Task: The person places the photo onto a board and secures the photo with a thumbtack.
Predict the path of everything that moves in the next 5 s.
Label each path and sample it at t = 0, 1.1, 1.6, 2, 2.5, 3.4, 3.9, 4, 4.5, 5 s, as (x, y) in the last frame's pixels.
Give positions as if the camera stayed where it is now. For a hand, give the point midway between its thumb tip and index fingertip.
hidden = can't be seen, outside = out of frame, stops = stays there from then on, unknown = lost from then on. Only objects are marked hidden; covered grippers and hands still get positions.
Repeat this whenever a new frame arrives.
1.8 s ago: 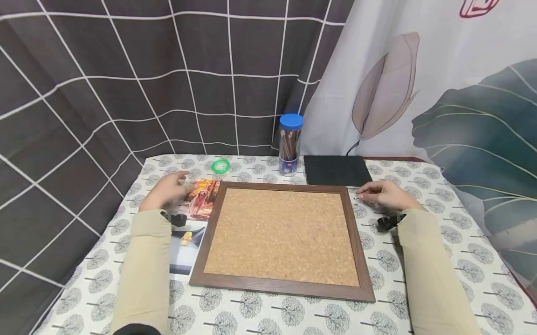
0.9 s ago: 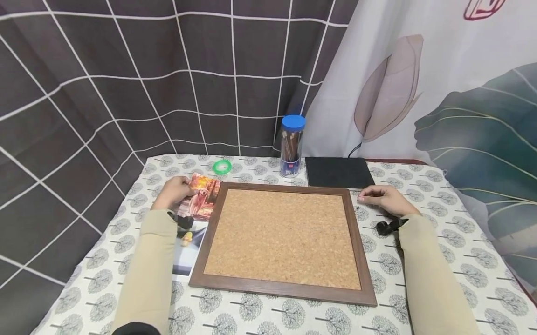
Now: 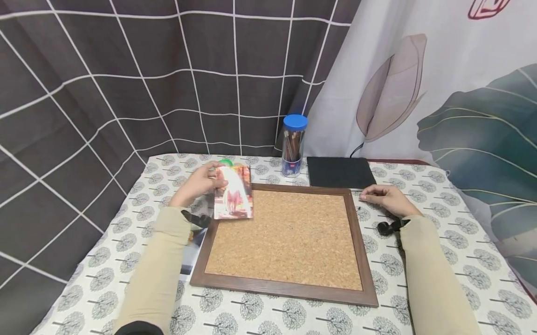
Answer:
autumn dog photo: (233, 193) (246, 215) stops
small thumbtack: (360, 198) (340, 190) (263, 187) (252, 191) (250, 197) stops
left hand: (227, 174) (246, 199) stops
right hand: (366, 196) (345, 189) (268, 187) (255, 191) stops

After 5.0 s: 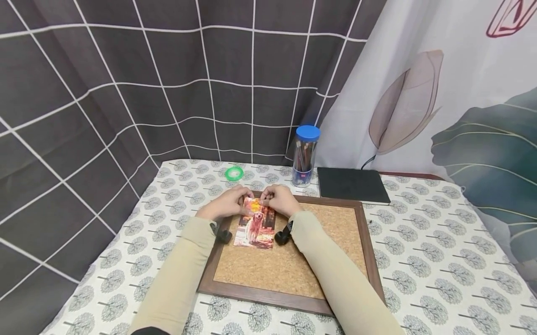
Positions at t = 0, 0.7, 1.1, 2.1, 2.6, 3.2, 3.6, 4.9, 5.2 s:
autumn dog photo: (256, 223) (257, 223) (256, 224) (266, 231) stops
white photo with yellow figure: hidden hidden hidden (190, 257) (190, 257) (188, 249) (191, 233) (301, 229) (301, 229)
left hand: (256, 208) (255, 208) (256, 207) (206, 218) (206, 236) (195, 230) (195, 209) (300, 208) (299, 210)
right hand: (264, 202) (263, 203) (263, 200) (383, 208) (378, 223) stops

